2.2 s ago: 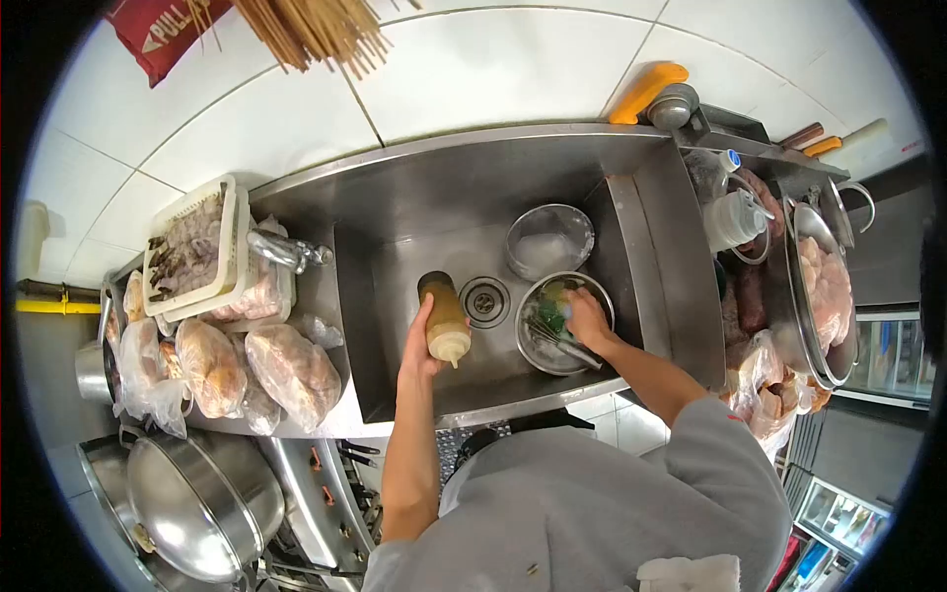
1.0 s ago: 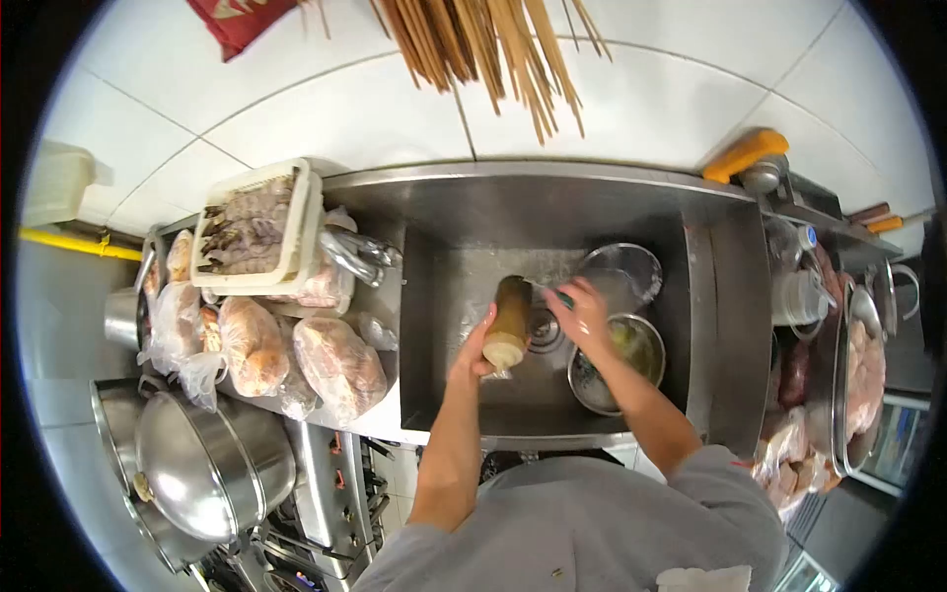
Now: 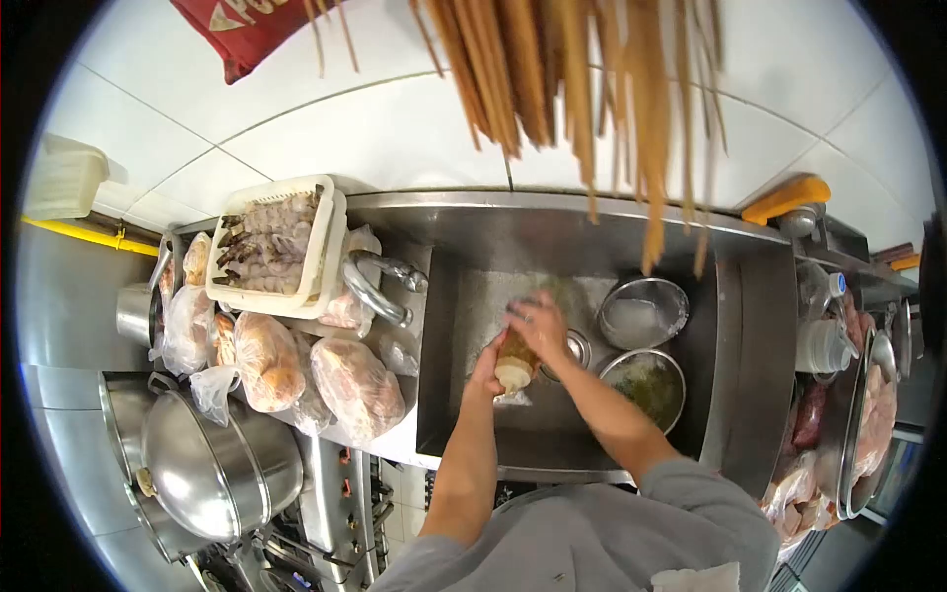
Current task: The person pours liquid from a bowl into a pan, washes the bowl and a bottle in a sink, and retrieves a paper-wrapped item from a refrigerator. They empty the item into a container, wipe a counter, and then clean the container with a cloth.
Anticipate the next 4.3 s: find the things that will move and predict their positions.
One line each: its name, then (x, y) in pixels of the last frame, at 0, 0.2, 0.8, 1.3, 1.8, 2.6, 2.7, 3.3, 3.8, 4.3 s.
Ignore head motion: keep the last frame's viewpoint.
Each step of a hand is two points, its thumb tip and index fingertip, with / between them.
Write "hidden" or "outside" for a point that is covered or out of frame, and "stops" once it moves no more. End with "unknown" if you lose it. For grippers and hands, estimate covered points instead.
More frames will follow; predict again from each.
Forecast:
squeeze bottle of yellow oil with cream cap: (516, 360) (516, 359) (520, 343) (518, 341) (509, 346) (519, 345) (516, 356) (509, 343) (521, 338) (517, 349)
blue and green sponge: (522, 311) (524, 321) (639, 384) (522, 298) (525, 358) (526, 357) (531, 307) (548, 385) (645, 403) (528, 334)
right hand: (510, 322)/(515, 310) (513, 321)/(523, 315) (631, 397)/(646, 372) (507, 318)/(509, 300) (520, 358)/(534, 354) (523, 362)/(523, 342) (513, 331)/(517, 314) (549, 387)/(555, 371) (630, 382)/(640, 367) (518, 332)/(527, 317)

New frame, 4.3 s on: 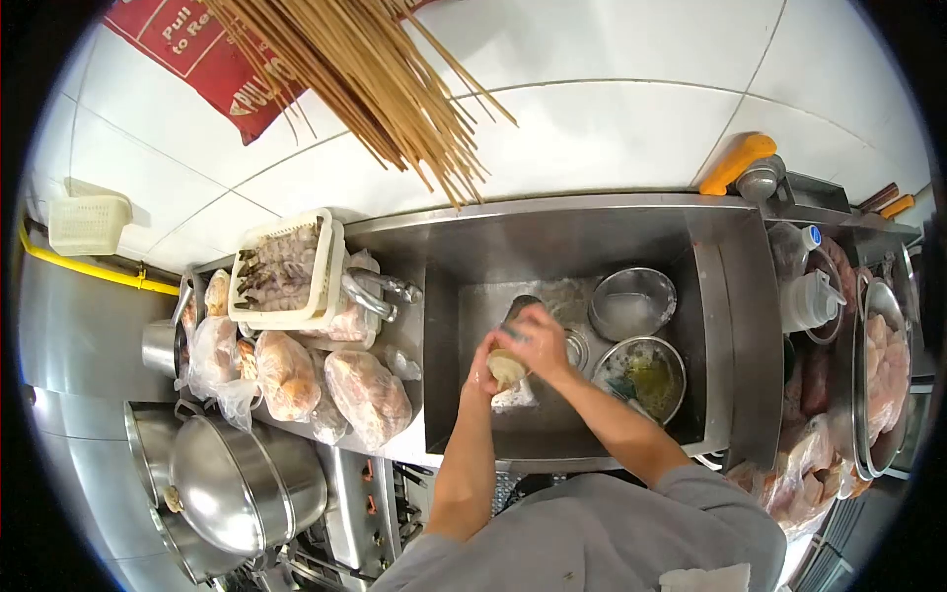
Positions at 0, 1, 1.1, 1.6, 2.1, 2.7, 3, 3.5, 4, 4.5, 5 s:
squeeze bottle of yellow oil with cream cap: (512, 349) (519, 346) (517, 347) (523, 373) (500, 363) (490, 355) (486, 359) (473, 375) (499, 380) (500, 358) (459, 421)
blue and green sponge: (513, 330) (532, 311) (526, 340) (534, 308) (630, 411) stops
left hand: (495, 327)/(519, 332) (510, 320)/(530, 324) (508, 325)/(526, 329) (523, 349)/(533, 358) (495, 344)/(513, 352) (479, 326)/(495, 321) (479, 338)/(486, 342) (463, 353)/(485, 344) (495, 340)/(505, 341) (516, 332)/(483, 328) (448, 380)/(473, 368)
right hand: (506, 330)/(514, 316) (535, 319)/(539, 304) (525, 335)/(529, 316) (524, 315)/(540, 313) (506, 324)/(505, 301) (469, 343)/(478, 343) (460, 351)/(465, 351) (459, 347)/(465, 351) (458, 352)/(462, 353) (406, 331)/(413, 333) (491, 345)/(446, 341)

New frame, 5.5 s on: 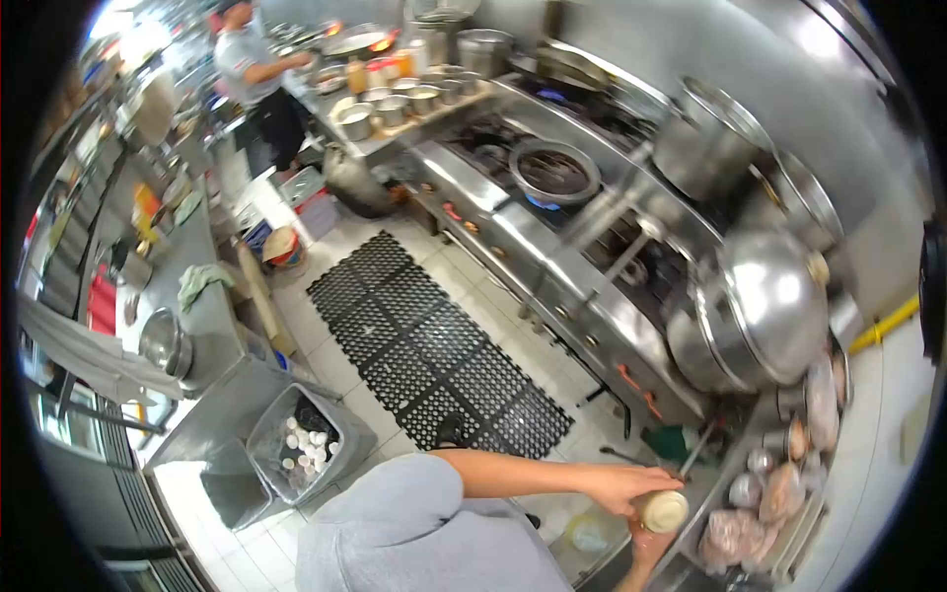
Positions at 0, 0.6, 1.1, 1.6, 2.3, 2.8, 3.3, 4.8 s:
squeeze bottle of yellow oil with cream cap: (660, 509) (317, 258) (284, 141) (288, 102) (329, 78) (333, 71) hidden hidden
tall squeeze bottle of brown sauce: (357, 77) (357, 77) (357, 77) (357, 77) (359, 51) (404, 95) (445, 384) outside
left hand: (638, 512)/(679, 483) (337, 276)/(320, 253) (294, 148)/(278, 144) (292, 109)/(285, 104) (332, 85)/(331, 77) (340, 89)/(345, 84) (471, 385)/(453, 411) outside
right hand: (630, 516)/(661, 496) (514, 380)/(516, 377) (451, 286)/(455, 287) (345, 70)/(358, 62) (351, 42)/(367, 30) (381, 72)/(415, 53) (403, 352)/(432, 368) outside

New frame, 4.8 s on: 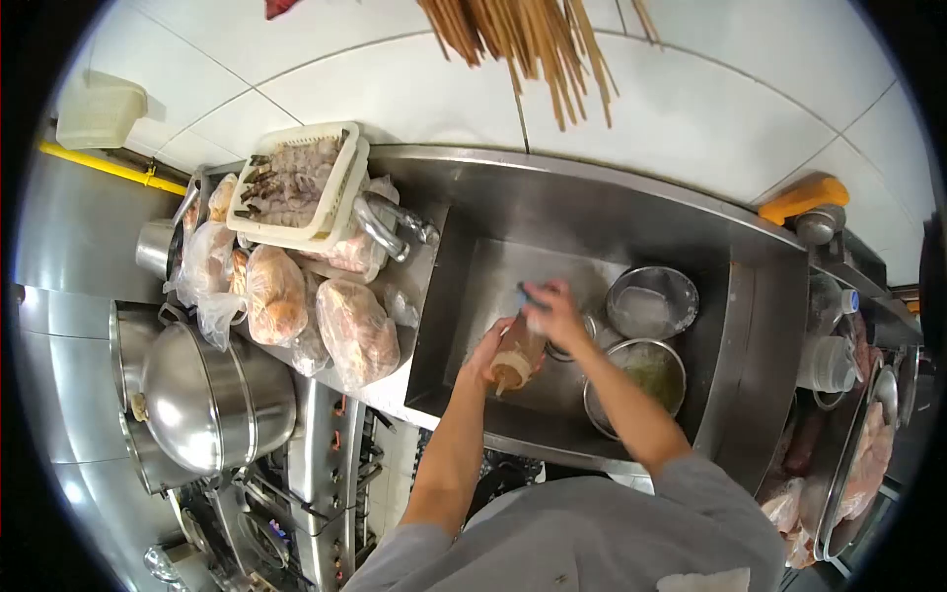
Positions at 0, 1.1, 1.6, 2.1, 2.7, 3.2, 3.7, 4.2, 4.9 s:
blue and green sponge: (530, 299) (636, 393) (540, 267) (567, 310) (581, 357) (513, 304) (640, 387) (529, 300) (626, 358)
tall squeeze bottle of brown sauce: (518, 352) (526, 327) (523, 328) (523, 322) (520, 320) (514, 308) (521, 315) (519, 329) (515, 321)
left hand: (514, 318)/(533, 329) (513, 308)/(537, 317) (513, 305)/(533, 315) (505, 302)/(533, 316) (507, 302)/(531, 316) (496, 290)/(519, 303) (514, 303)/(536, 315) (508, 306)/(531, 316) (505, 303)/(528, 320)
right hand: (526, 322)/(529, 297) (635, 387)/(644, 372) (528, 288)/(536, 269) (568, 320)/(577, 298) (574, 370)/(580, 346) (512, 293)/(520, 285) (635, 390)/(643, 376) (525, 309)/(529, 289) (610, 359)/(620, 342)

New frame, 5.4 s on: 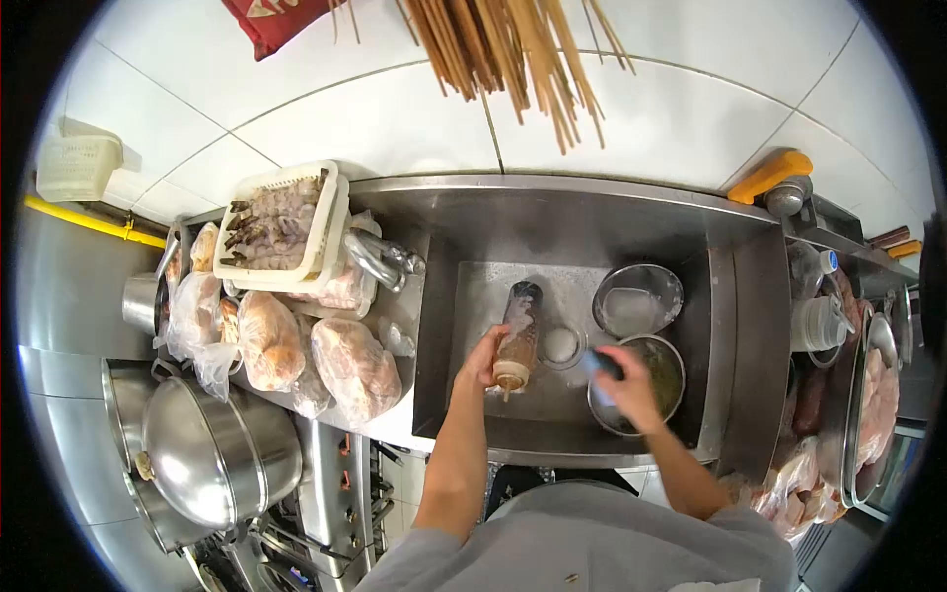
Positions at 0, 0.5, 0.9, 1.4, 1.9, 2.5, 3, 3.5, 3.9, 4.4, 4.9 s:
blue and green sponge: (601, 369) (504, 339) (600, 353) (640, 396) (640, 396) (640, 396) (640, 396) (640, 396) (640, 396) (640, 396) hidden
tall squeeze bottle of brown sauce: (518, 337) (503, 335) (504, 346) (492, 346) (506, 341) (498, 328) (485, 358) (488, 341) (500, 321) (451, 408) outside
left hand: (506, 323)/(525, 335) (491, 317)/(510, 325) (491, 325)/(516, 339) (472, 328)/(495, 333) (493, 320)/(505, 320) (522, 334)/(500, 322) (483, 353)/(484, 346) (502, 341)/(491, 332) (506, 350)/(492, 332) (428, 485)/(424, 478) outside
right hand: (594, 372)/(595, 353) (499, 334)/(507, 321) (585, 360)/(590, 345) (416, 328)/(424, 321) (460, 339)/(466, 346) (428, 351)/(440, 356) (456, 345)/(470, 350) (434, 335)/(444, 337) (403, 318)/(415, 312) (441, 380)/(419, 370) outside

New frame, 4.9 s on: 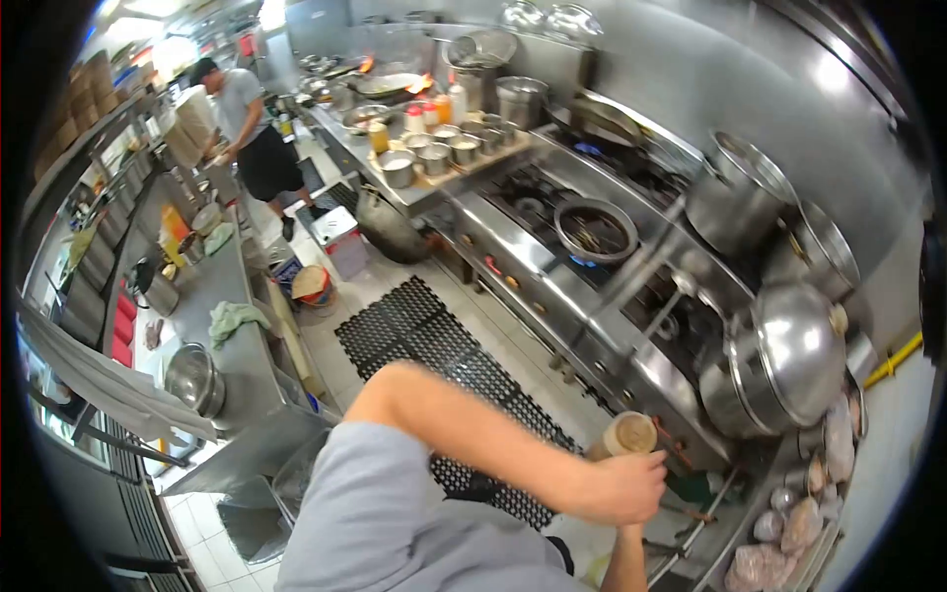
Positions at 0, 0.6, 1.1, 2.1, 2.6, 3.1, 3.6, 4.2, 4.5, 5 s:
tall squeeze bottle of brown sauce: (624, 440) (377, 302) (319, 237) (394, 107) (398, 127) (400, 128) (400, 128) (400, 128) (400, 128) hidden
light green cloth: (235, 320) (235, 320) (235, 320) (235, 320) (235, 320) (235, 320) (235, 320) (214, 307) (241, 242) (220, 271)
left hand: (629, 508)/(637, 497) (383, 283)/(357, 259) (330, 215)/(311, 208) (396, 95)/(388, 90) (401, 115)/(395, 108) (391, 114)/(389, 102) (321, 169)/(318, 171) (217, 297)/(204, 300) (231, 236)/(228, 234) (238, 300)/(235, 308)
right hand: (595, 483)/(613, 451) (381, 308)/(379, 274) (444, 273)/(456, 275) (409, 118)/(419, 111) (426, 103)/(427, 95) (432, 112)/(426, 107) (434, 93)/(433, 91) (312, 130)/(311, 131) (246, 224)/(246, 231) (206, 281)/(197, 268)

